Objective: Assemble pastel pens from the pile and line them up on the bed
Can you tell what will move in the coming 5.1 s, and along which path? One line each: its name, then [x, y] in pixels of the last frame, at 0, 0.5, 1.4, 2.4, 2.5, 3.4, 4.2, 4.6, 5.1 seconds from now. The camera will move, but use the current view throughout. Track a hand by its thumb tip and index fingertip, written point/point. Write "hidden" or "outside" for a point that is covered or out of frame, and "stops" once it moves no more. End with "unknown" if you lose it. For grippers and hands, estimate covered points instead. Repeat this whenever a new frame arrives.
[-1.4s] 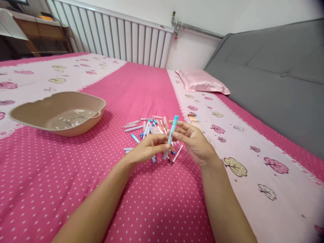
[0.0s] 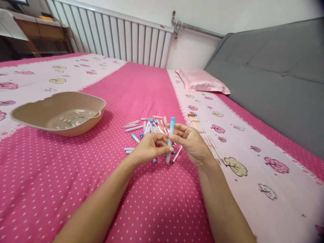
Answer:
light blue pen: [171, 140] [167, 141] [161, 132] [173, 135] [173, 135] [157, 123] [157, 121] [174, 117] [204, 116]
small blue pen cap: hidden hidden [164, 150] [183, 121] [182, 122] [155, 104] [154, 102] [173, 95] [202, 101]
left hand: [178, 151]/[170, 149] [177, 155]/[162, 147] [170, 143]/[161, 139] [172, 148]/[169, 147] [172, 148]/[169, 147] [166, 134]/[161, 130] [165, 133]/[160, 129] [163, 132]/[160, 129] [160, 131]/[158, 130]
right hand: [169, 137]/[168, 126] [164, 138]/[164, 129] [168, 152]/[163, 151] [180, 126]/[183, 120] [179, 126]/[182, 121] [162, 145]/[164, 140] [161, 143]/[161, 142] [172, 133]/[173, 133] [204, 130]/[204, 131]

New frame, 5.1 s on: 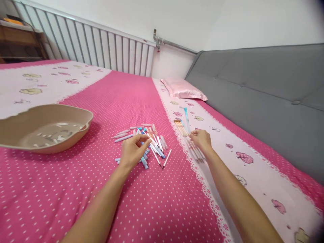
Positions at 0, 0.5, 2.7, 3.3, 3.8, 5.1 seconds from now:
light blue pen: [188, 122] [192, 128] [187, 129] stops
small blue pen cap: [185, 109] [188, 119] [184, 122] stops
left hand: [151, 140]/[149, 139] [150, 141]/[149, 141] [110, 195]/[98, 174] outside/[73, 224] outside/[79, 213] outside/[78, 212]
right hand: [189, 135]/[190, 135] [197, 136]/[200, 134] [239, 182]/[241, 176] [251, 196]/[254, 189] unknown

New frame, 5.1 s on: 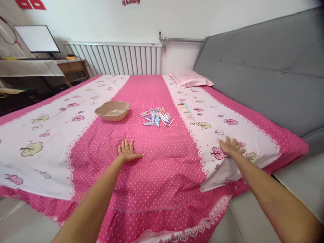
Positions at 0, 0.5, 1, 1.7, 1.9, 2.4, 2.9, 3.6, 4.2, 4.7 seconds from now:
pale pink pen front section: hidden hidden hidden hidden hidden hidden [144, 114] [148, 108] [156, 113] [158, 114]
white pen refill: [171, 123] [171, 123] [171, 123] [171, 123] [171, 123] [171, 123] [171, 123] [169, 124] [169, 108] [167, 102]

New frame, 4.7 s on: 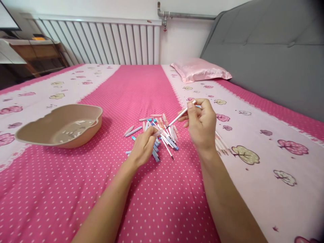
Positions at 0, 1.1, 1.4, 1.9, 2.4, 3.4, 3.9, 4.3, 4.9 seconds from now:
pale pink pen front section: [158, 134] [160, 135] [157, 133] [136, 127] [131, 129] [130, 132] stops
white pen refill: [180, 115] [171, 118] [160, 125] [136, 117] [130, 120] [128, 121] [130, 121] stops
left hand: [156, 134]/[156, 140] [165, 135]/[165, 141] [162, 132]/[163, 139] [141, 123]/[144, 123] [134, 126]/[137, 125] [130, 127]/[135, 125] [132, 128]/[136, 125] stops
right hand: [189, 102]/[190, 105] [173, 115]/[175, 102] [162, 121]/[156, 114] [176, 120]/[174, 110] [165, 129]/[164, 123] [169, 129]/[165, 127] [171, 131]/[167, 127] [172, 125]/[170, 125] [171, 127]/[169, 125]

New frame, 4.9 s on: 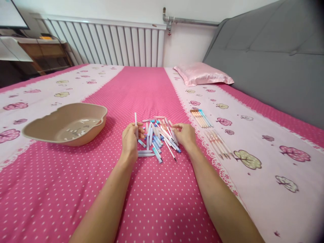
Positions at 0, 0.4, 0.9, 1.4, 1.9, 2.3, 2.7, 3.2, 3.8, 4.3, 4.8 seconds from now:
pale pink pen front section: [137, 132] [137, 132] [138, 132] [158, 134] [161, 137] [161, 136] [160, 135] hidden hidden [159, 135] [149, 133]
white pen refill: [136, 121] [136, 121] [136, 121] [161, 127] [164, 130] [163, 131] [162, 132] hidden hidden [162, 128] [148, 121]
blue and lavender pen barrel: hidden hidden [162, 138] [173, 114] [173, 115] [169, 118] [167, 119] [164, 122] [163, 123] [171, 114] [171, 128]
left hand: [138, 127]/[142, 125] [138, 127]/[142, 126] [139, 128]/[143, 126] [164, 135]/[165, 134] [168, 138]/[169, 139] [168, 137]/[169, 137] [167, 136]/[167, 137] [168, 135]/[166, 135] [167, 135]/[164, 128] [167, 136]/[167, 133] [156, 127]/[153, 127]
right hand: [174, 129]/[172, 127] [160, 140]/[162, 138] [160, 144]/[160, 138] [170, 117]/[172, 111] [169, 119]/[169, 113] [165, 123]/[164, 116] [163, 125]/[162, 121] [161, 128]/[159, 123] [159, 130]/[158, 127] [167, 121]/[165, 115] [171, 132]/[169, 126]

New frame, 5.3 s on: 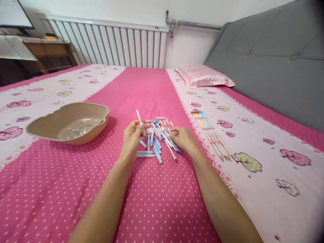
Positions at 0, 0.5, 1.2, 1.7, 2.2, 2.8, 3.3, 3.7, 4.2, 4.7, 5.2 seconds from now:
pale pink pen front section: [143, 130] [154, 132] [151, 131] hidden hidden hidden hidden hidden hidden hidden hidden
white pen refill: [140, 119] [156, 125] [177, 115] [180, 116] [179, 116] [179, 116] [179, 117] [179, 116] [179, 116] [175, 118] [167, 121]
lavender pen front section: [145, 153] [145, 153] [145, 153] hidden hidden [145, 139] [147, 131] [158, 134] stops
left hand: [146, 122]/[145, 122] [161, 131]/[161, 130] [155, 132]/[153, 129] [159, 140]/[161, 137] unknown
right hand: [172, 136]/[170, 132] [160, 129]/[157, 124] [182, 109]/[178, 110] [186, 108]/[183, 110] [185, 109]/[182, 110] [185, 109]/[181, 111] [185, 109]/[182, 112] [187, 108]/[182, 112] [186, 108]/[182, 112] [178, 111]/[173, 114] [166, 121]/[164, 112]

